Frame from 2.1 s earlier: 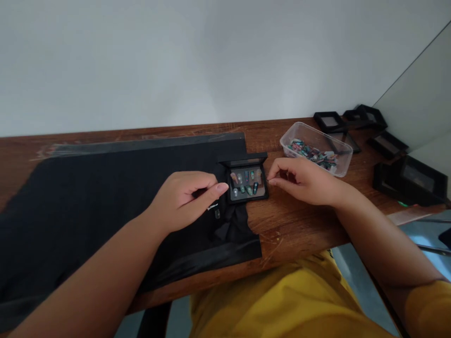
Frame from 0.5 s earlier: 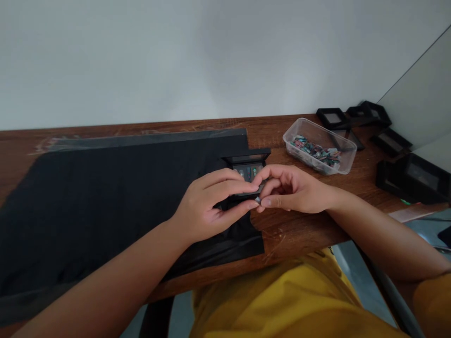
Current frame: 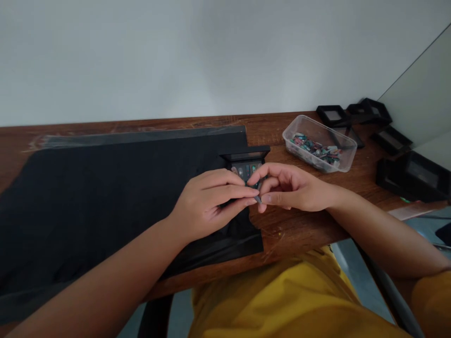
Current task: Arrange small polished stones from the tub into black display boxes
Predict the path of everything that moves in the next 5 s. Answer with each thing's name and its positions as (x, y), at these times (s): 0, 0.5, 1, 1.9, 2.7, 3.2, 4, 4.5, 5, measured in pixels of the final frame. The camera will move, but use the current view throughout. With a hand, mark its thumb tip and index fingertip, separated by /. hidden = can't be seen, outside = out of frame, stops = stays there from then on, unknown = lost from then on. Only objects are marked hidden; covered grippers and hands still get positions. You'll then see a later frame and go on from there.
small grey-blue polished piece: (258, 199) (269, 184) (326, 123) hidden hidden hidden hidden hidden hidden
left hand: (251, 194)/(259, 196) (234, 186)/(240, 184) (202, 161)/(193, 166) (184, 163)/(175, 170) (189, 162)/(179, 172) (185, 165)/(175, 177) (194, 163)/(190, 173) unknown
right hand: (259, 204)/(250, 186) (270, 188)/(264, 172) (323, 129)/(326, 118) (314, 144)/(316, 140) (336, 128)/(343, 123) (323, 151)/(322, 149) (330, 138)/(328, 133) (308, 146)/(300, 134) (303, 148)/(293, 142)

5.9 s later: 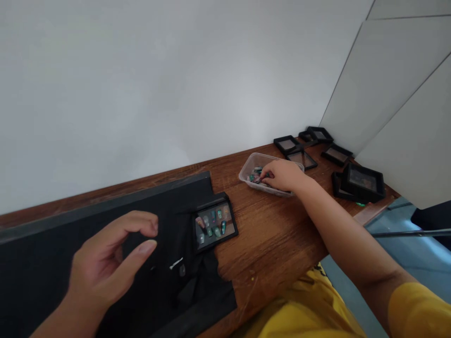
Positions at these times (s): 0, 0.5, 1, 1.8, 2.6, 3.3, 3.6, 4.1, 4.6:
pink polished piece with white flower: hidden hidden hidden hidden hidden (253, 177) (232, 216) (212, 258) (206, 255)
left hand: (148, 233)/(152, 237) (160, 232)/(157, 222) unknown
right hand: (265, 180)/(261, 179) (263, 184)/(260, 184) (262, 185)/(256, 186) (260, 192)/(254, 190) (255, 175)/(259, 177) (250, 181)/(259, 183) (224, 230)/(238, 221) (206, 282)/(217, 263) (203, 277)/(214, 260)

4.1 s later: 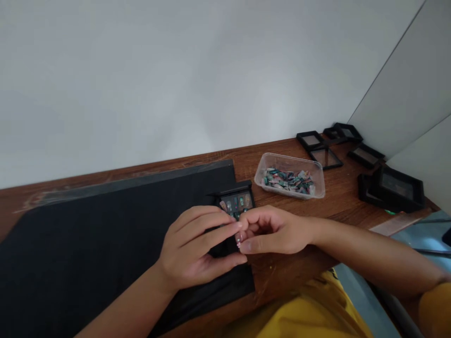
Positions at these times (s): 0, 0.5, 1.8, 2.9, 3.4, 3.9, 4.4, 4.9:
left hand: (243, 245)/(239, 226) (238, 235)/(238, 223) (240, 240)/(248, 219) (240, 236)/(247, 223) (244, 243)/(252, 224) (242, 238)/(253, 222) (240, 234)/(254, 221) (244, 233)/(253, 219)
right hand: (235, 261)/(242, 246) (233, 256)/(239, 243) (237, 253)/(240, 243) (234, 254)/(238, 246) (236, 252)/(239, 248) (236, 254)/(230, 252) (232, 253)/(236, 262) (232, 241)/(234, 262)

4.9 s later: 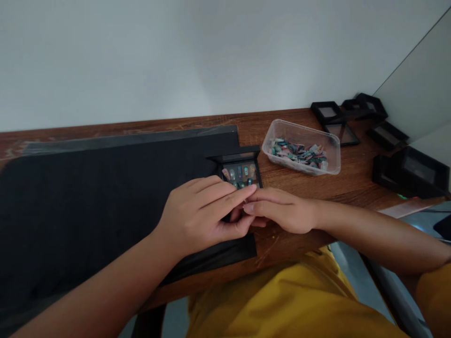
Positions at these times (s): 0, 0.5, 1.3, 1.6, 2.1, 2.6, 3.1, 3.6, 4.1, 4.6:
left hand: (248, 203)/(260, 189) (251, 202)/(259, 184) (241, 188)/(243, 178) (239, 185)/(238, 189) (240, 185)/(243, 193) (238, 187)/(238, 194) (233, 187)/(235, 191) (233, 187)/(236, 190) (232, 184)/(236, 186) (232, 186)/(242, 187)
right hand: (237, 209)/(237, 230) (241, 202)/(241, 222) (242, 189)/(221, 205) (241, 187)/(241, 208) (240, 188)/(238, 206) (240, 185)/(239, 204) (238, 193)/(251, 215) (235, 199)/(250, 217) (233, 201)/(249, 219) (233, 203)/(249, 221)

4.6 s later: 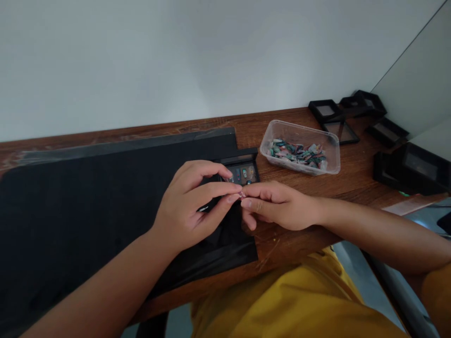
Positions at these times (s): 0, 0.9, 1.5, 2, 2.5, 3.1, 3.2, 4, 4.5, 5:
left hand: (231, 189)/(241, 190) (233, 191)/(243, 190) (233, 193)/(234, 197) (233, 196)/(241, 195) (234, 197)/(240, 197) (234, 198)/(240, 198) (233, 200)/(242, 199) (232, 204)/(243, 196) (238, 205)/(241, 200) (239, 203)/(242, 199)
right hand: (232, 207)/(249, 224) (237, 203)/(241, 215) (238, 202)/(244, 219) (238, 206)/(244, 223) (238, 207)/(241, 223) (236, 208)/(241, 223) (237, 208)/(242, 222) (242, 206)/(230, 222) (241, 208)/(240, 220) (242, 206)/(231, 221)

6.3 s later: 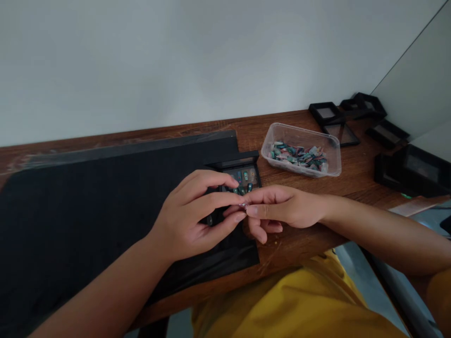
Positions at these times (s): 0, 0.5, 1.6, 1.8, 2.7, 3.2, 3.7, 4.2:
pink polished piece with white flower: (242, 207) (242, 206) (245, 204) (244, 202) (241, 210) (239, 210) (241, 209) (249, 182)
left hand: (238, 205)/(244, 203) (237, 205)/(243, 203) (239, 206)/(243, 203) (241, 205)/(243, 196) (247, 209)/(245, 205) (244, 210)/(243, 207) (239, 206)/(240, 209) (210, 184)/(213, 185)
right hand: (241, 214)/(243, 225) (241, 213)/(242, 225) (243, 213)/(228, 226) (242, 212)/(217, 224) (238, 212)/(236, 221) (238, 214)/(239, 219) (238, 215)/(240, 219) (248, 182)/(249, 188)

